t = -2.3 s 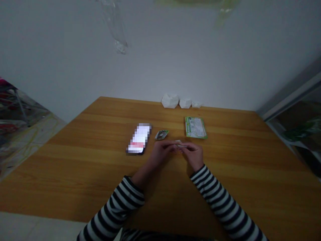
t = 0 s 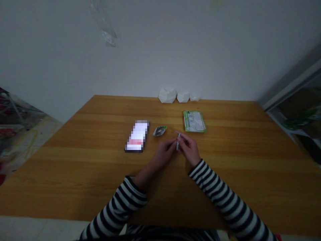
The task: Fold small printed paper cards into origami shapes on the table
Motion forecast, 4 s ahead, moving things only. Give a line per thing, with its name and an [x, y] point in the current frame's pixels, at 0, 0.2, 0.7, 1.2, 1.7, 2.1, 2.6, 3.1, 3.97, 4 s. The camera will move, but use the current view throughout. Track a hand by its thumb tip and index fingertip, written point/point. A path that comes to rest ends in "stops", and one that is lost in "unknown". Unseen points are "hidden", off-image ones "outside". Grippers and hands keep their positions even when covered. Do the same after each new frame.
left hand: [179, 142]/[183, 146] [179, 142]/[183, 148] [175, 143]/[179, 137] [175, 142]/[175, 136] [177, 143]/[178, 140] [175, 143]/[177, 141] [171, 139]/[174, 136] [178, 144]/[171, 145] [170, 147]/[172, 147] [170, 147]/[172, 147]
right hand: [178, 138]/[175, 132] [178, 138]/[175, 131] [178, 143]/[173, 138] [174, 143]/[175, 141] [177, 139]/[176, 142] [176, 142]/[175, 143] [179, 137]/[179, 139] [186, 136]/[184, 138] [179, 147]/[173, 143] [179, 147]/[173, 143]

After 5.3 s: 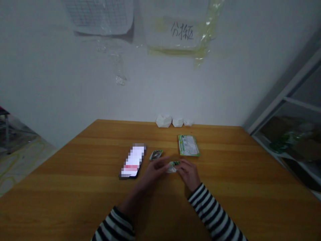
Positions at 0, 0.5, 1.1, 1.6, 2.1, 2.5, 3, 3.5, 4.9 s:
folded printed paper boat: [173, 166] [170, 171] [171, 168] [169, 167] [167, 177] [168, 177] [168, 177] [172, 169] [173, 168]
folded printed paper boat: [156, 155] [156, 155] [156, 155] [156, 155] [156, 155] [156, 155] [156, 155] [157, 155] [168, 162]
left hand: [171, 169]/[172, 161] [166, 170]/[168, 174] [171, 169]/[173, 170] [162, 162]/[165, 159] [166, 167]/[169, 167] [167, 165]/[170, 165] [168, 165]/[171, 165] [152, 153]/[151, 146] [169, 164]/[171, 155]
right hand: [175, 168]/[172, 171] [170, 170]/[171, 174] [175, 165]/[174, 164] [174, 165]/[171, 161] [167, 178]/[167, 179] [167, 176]/[166, 177] [168, 173]/[169, 179] [170, 169]/[168, 168] [172, 166]/[171, 170]

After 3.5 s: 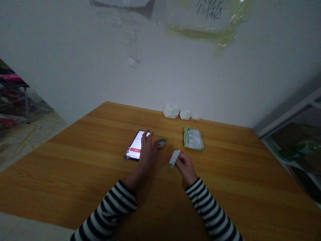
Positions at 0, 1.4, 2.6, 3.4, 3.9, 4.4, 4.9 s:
folded printed paper boat: [175, 158] [176, 157] hidden hidden hidden [168, 147] [168, 147]
folded printed paper boat: [161, 143] [171, 151] [163, 147] stops
left hand: [157, 140]/[157, 133] [173, 153]/[175, 144] [164, 149]/[164, 145] [169, 153]/[170, 147] [161, 150]/[164, 141] [159, 144]/[162, 139] [180, 154]/[184, 147]
right hand: [173, 158]/[171, 156] [175, 155]/[174, 159] [188, 147]/[188, 141] stops

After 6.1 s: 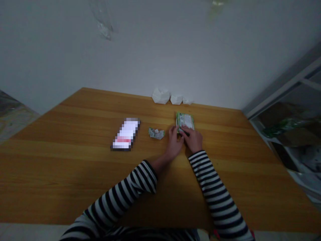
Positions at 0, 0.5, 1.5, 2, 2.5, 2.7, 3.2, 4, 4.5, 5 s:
green and white printed paper card: [185, 122] [185, 123] [192, 121] [180, 118] [176, 128] [167, 138] [169, 136] [165, 140] [168, 146] [169, 147]
left hand: [182, 137]/[180, 125] [184, 135]/[181, 125] [185, 136]/[182, 125] [181, 127]/[187, 127] [173, 133]/[173, 135] [168, 147]/[167, 147] [158, 143]/[161, 131] [158, 139]/[157, 129] [162, 142]/[164, 138] [163, 142]/[167, 145]
right hand: [181, 132]/[180, 128] [183, 130]/[182, 127] [200, 126]/[197, 130] [183, 134]/[179, 135] [190, 136]/[195, 124] [177, 145]/[175, 132] [174, 144]/[171, 143] [170, 142]/[168, 141] [174, 143]/[175, 149] [173, 145]/[179, 137]

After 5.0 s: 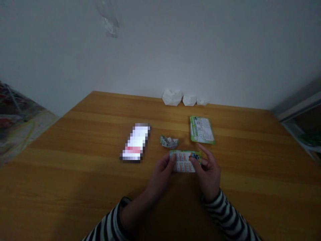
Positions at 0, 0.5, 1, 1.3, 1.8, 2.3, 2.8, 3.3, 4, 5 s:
green and white printed paper card: [186, 161] [186, 160] [185, 161] [182, 160] [182, 160] [181, 162] [179, 161] [182, 156] [189, 149] [182, 153]
left hand: [178, 156]/[183, 157] [179, 156]/[182, 154] [177, 157]/[179, 163] [173, 154]/[174, 161] [173, 154]/[173, 162] [171, 152]/[172, 161] [170, 149]/[171, 157] [163, 144]/[170, 150] [156, 142]/[155, 159] [177, 153]/[173, 167]
right hand: [190, 158]/[196, 147] [192, 156]/[196, 146] [193, 156]/[192, 150] [188, 160]/[191, 148] [192, 159]/[189, 149] [190, 157]/[187, 154] [183, 161]/[182, 170] [190, 156]/[191, 170] [194, 152]/[194, 164] [182, 159]/[178, 165]

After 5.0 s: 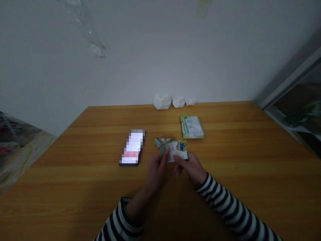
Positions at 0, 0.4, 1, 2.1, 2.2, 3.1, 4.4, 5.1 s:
left hand: [170, 151]/[168, 165] [172, 153]/[173, 160] [163, 146]/[165, 152] [174, 157]/[175, 149] [174, 158]/[176, 150] [172, 153]/[176, 154] [176, 156]/[177, 156] [172, 153]/[166, 142]
right hand: [174, 156]/[173, 163] [181, 149]/[176, 161] [176, 154]/[177, 170] [181, 152]/[183, 159] [182, 152]/[184, 159] [179, 153]/[179, 161] [184, 150]/[184, 159] [179, 153]/[181, 161]

